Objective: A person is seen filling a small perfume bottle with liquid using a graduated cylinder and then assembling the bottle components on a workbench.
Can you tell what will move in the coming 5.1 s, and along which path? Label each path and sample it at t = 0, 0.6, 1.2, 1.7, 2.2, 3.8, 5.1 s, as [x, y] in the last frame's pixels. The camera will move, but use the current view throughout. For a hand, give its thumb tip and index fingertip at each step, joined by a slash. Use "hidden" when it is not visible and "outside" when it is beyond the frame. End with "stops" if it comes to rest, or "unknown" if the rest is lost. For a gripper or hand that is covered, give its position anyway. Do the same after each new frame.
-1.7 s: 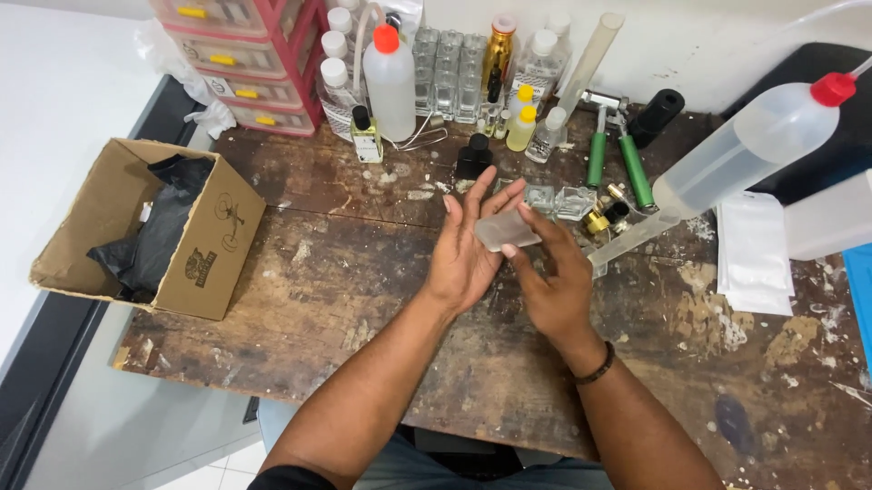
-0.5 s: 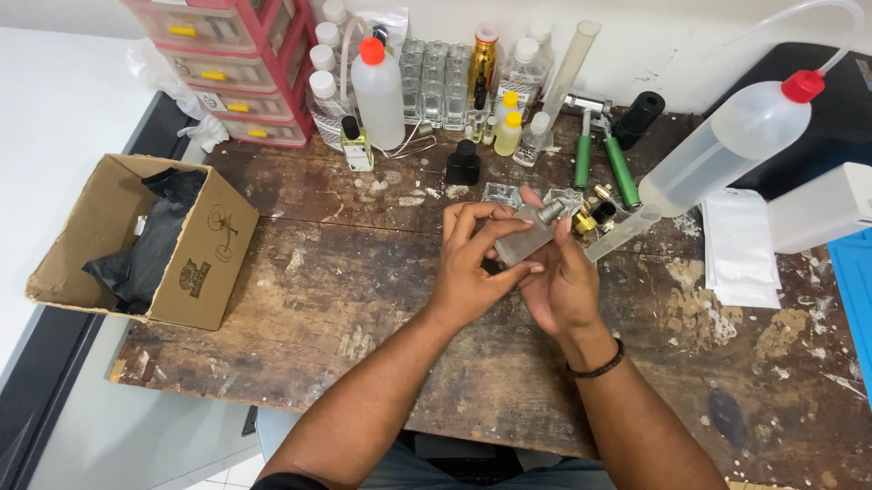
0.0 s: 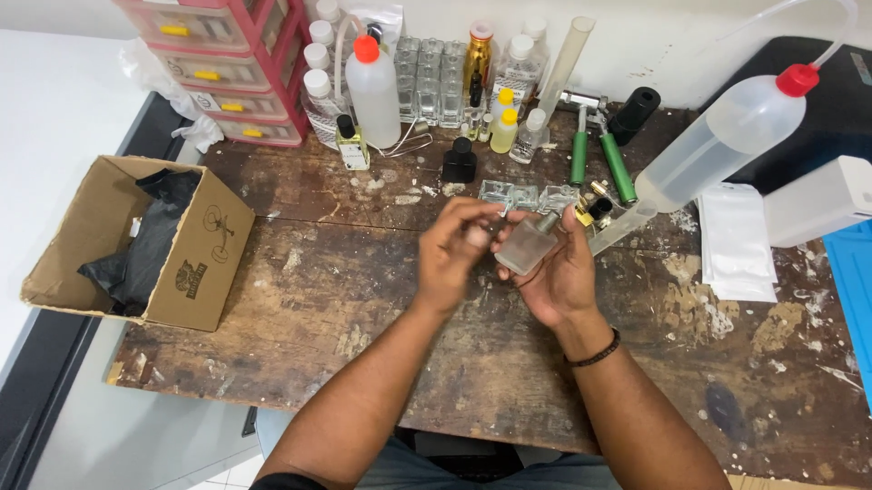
frosted glass perfume bottle: [526, 246] [529, 255] [527, 257] [527, 257] [528, 257] [515, 260] [540, 252]
left hand: [484, 233]/[498, 210] [383, 207]/[443, 164] stops
right hand: [573, 208]/[511, 212] [557, 217]/[516, 230] [555, 217]/[511, 233] [551, 221]/[514, 235] [554, 221]/[515, 232] [537, 225]/[498, 241] [566, 218]/[526, 230]

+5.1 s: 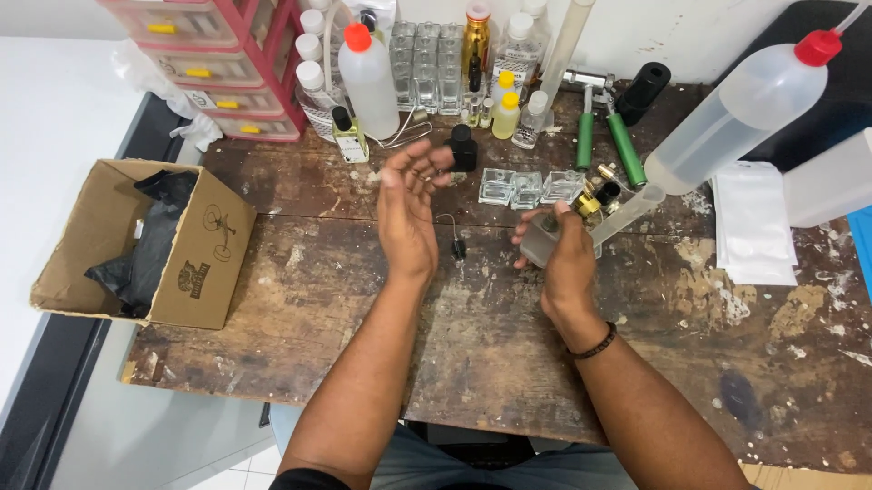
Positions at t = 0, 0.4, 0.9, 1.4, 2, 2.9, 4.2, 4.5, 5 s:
frosted glass perfume bottle: [541, 241] [530, 240] [526, 241] [519, 228] [503, 227] [480, 265] [468, 203] [476, 210] [479, 207]
short clear graduated cylinder: [624, 218] [624, 218] [624, 218] [624, 218] [624, 218] [624, 218] [616, 218] [623, 146] [546, 121]
left hand: [386, 172]/[430, 151] [468, 349]/[525, 359] [402, 266]/[529, 330] [373, 173]/[429, 156] [508, 241]/[503, 212] [496, 290]/[508, 271] [478, 205]/[468, 184] [487, 213]/[478, 191] [490, 217]/[479, 196]
right hand: [566, 205]/[526, 219] [554, 205]/[511, 221] [549, 207]/[511, 216] [517, 243]/[514, 201] [495, 239]/[513, 202] [499, 251]/[523, 277] [605, 230]/[607, 206] [592, 171]/[603, 142] [542, 138]/[556, 112]

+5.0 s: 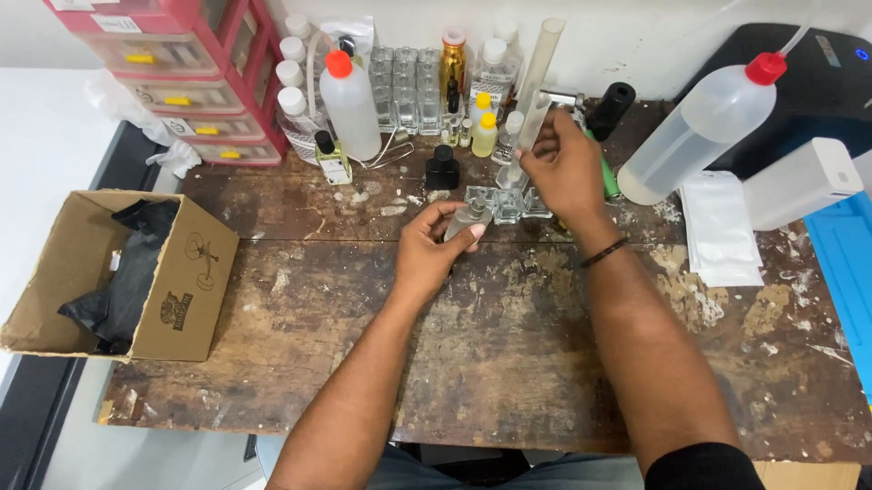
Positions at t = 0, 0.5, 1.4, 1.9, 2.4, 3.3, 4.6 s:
frosted glass perfume bottle: [466, 223] [466, 222] [472, 224] [472, 226] [473, 226] [541, 317] [460, 223]
left hand: [477, 233]/[466, 212] [479, 232]/[467, 212] [478, 226]/[469, 208] [480, 227]/[470, 208] [481, 227]/[472, 209] [537, 337]/[556, 305] [474, 235]/[459, 213]
right hand: [523, 155]/[535, 130] [520, 158]/[527, 131] [646, 192]/[644, 183] [641, 192]/[639, 184] [645, 192]/[641, 184] [627, 194]/[624, 192] [413, 142]/[399, 141]

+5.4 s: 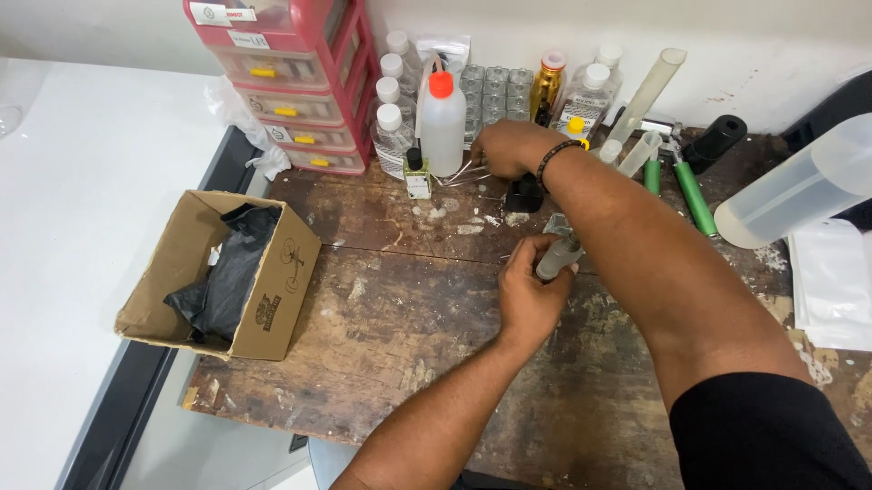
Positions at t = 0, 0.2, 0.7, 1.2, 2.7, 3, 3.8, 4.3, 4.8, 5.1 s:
frosted glass perfume bottle: [556, 259] [557, 258] [556, 260] [555, 256] [596, 283] [596, 283] [588, 276] [588, 269] [594, 274] [597, 284]
metallic bottle cap: hidden [486, 156] hidden hidden [616, 254] [617, 254] [608, 249] [595, 236] [600, 237] [614, 247]
left hand: [571, 268]/[560, 245] [572, 268]/[561, 245] [571, 267]/[560, 245] [569, 267]/[558, 243] [607, 290]/[598, 263] [607, 290]/[597, 264] [597, 283]/[589, 261] [575, 259]/[583, 247] [581, 264]/[591, 253] [589, 274]/[594, 262]
right hand: [493, 160]/[481, 160] [495, 159]/[482, 157] [485, 168]/[487, 167] [487, 175]/[483, 162] [625, 258]/[620, 232] [624, 259]/[617, 234] [617, 260]/[610, 228] [613, 252]/[610, 234] [601, 260]/[606, 240] [619, 247]/[607, 256]

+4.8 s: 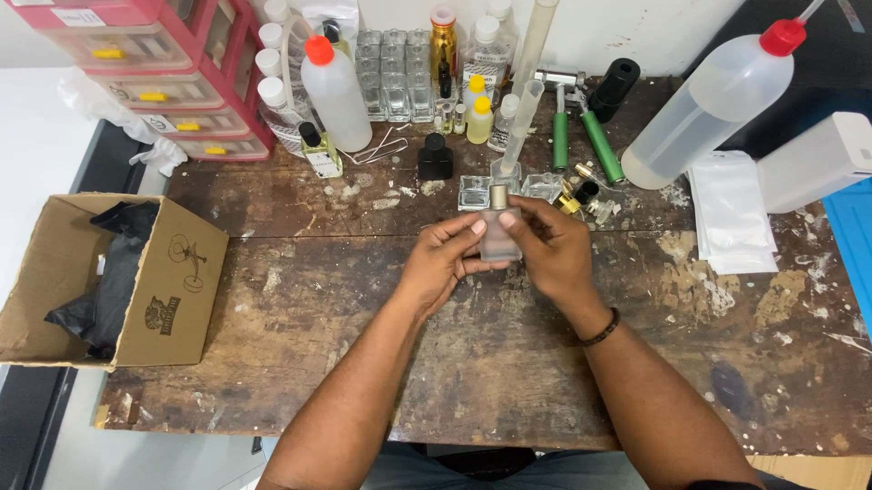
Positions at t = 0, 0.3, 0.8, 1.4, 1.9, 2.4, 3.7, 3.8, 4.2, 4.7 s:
frosted glass perfume bottle: [499, 235] [505, 245] [504, 240] [494, 237] [496, 240] [472, 237] [484, 250] [483, 249] [474, 244] [487, 253]
metallic bottle cap: [499, 197] [515, 205] [506, 206] [495, 199] [498, 201] [485, 213] [481, 210] [480, 209] [469, 203] [487, 214]
left hand: [484, 227]/[496, 215] [496, 236]/[504, 224] [479, 229]/[492, 218] [479, 228]/[485, 217] [483, 228]/[490, 217] [488, 233]/[479, 219] [452, 217]/[495, 240] [450, 217]/[494, 239] [438, 209]/[483, 234] [460, 211]/[493, 241]
right hand: [502, 220]/[506, 200] [519, 205]/[511, 215] [488, 266]/[488, 205] [508, 246]/[497, 193] [507, 217]/[492, 201] [472, 276]/[470, 204] [510, 232]/[486, 197] [508, 228]/[481, 196] [474, 286]/[475, 192] [509, 221]/[493, 243]

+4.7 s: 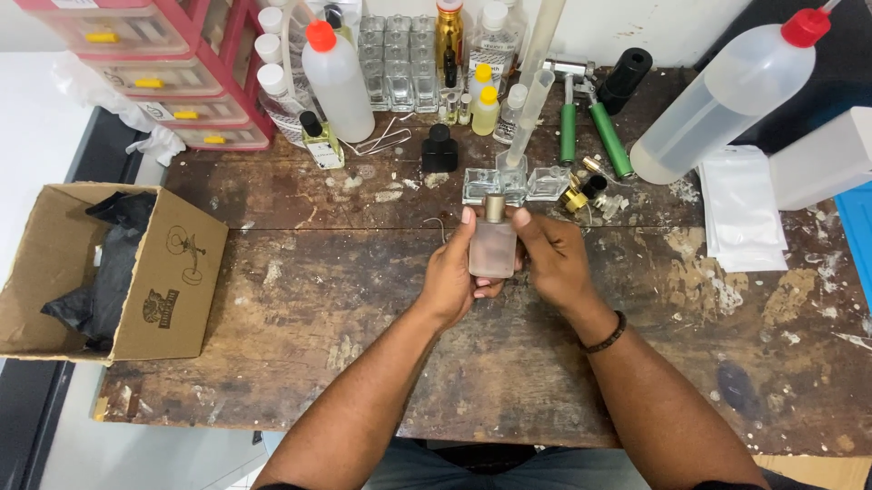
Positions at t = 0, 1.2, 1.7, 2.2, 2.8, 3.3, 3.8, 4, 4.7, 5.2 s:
frosted glass perfume bottle: [493, 249] [497, 277] [503, 275] [495, 283] [503, 253] [494, 242] [485, 237] [489, 225] [510, 225] [512, 234]
metallic bottle cap: [495, 208] [523, 245] [527, 248] [519, 249] [536, 240] [532, 235] [523, 216] [525, 212] [527, 185] [524, 190]
left hand: [467, 206]/[500, 237] [494, 224]/[519, 274] [487, 227]/[526, 257] [498, 213]/[521, 276] [509, 262]/[510, 235] [498, 239]/[502, 231] [506, 241]/[497, 211] [511, 252]/[489, 200] [519, 267]/[496, 184] [520, 274]/[496, 187]
right hand: [517, 216]/[500, 238] [507, 248]/[521, 230] [590, 190]/[537, 222] [509, 254]/[512, 230] [527, 224]/[528, 230] [551, 198]/[542, 187] [524, 228]/[516, 199] [534, 218]/[521, 197] [541, 209]/[540, 164] [520, 227]/[512, 200]

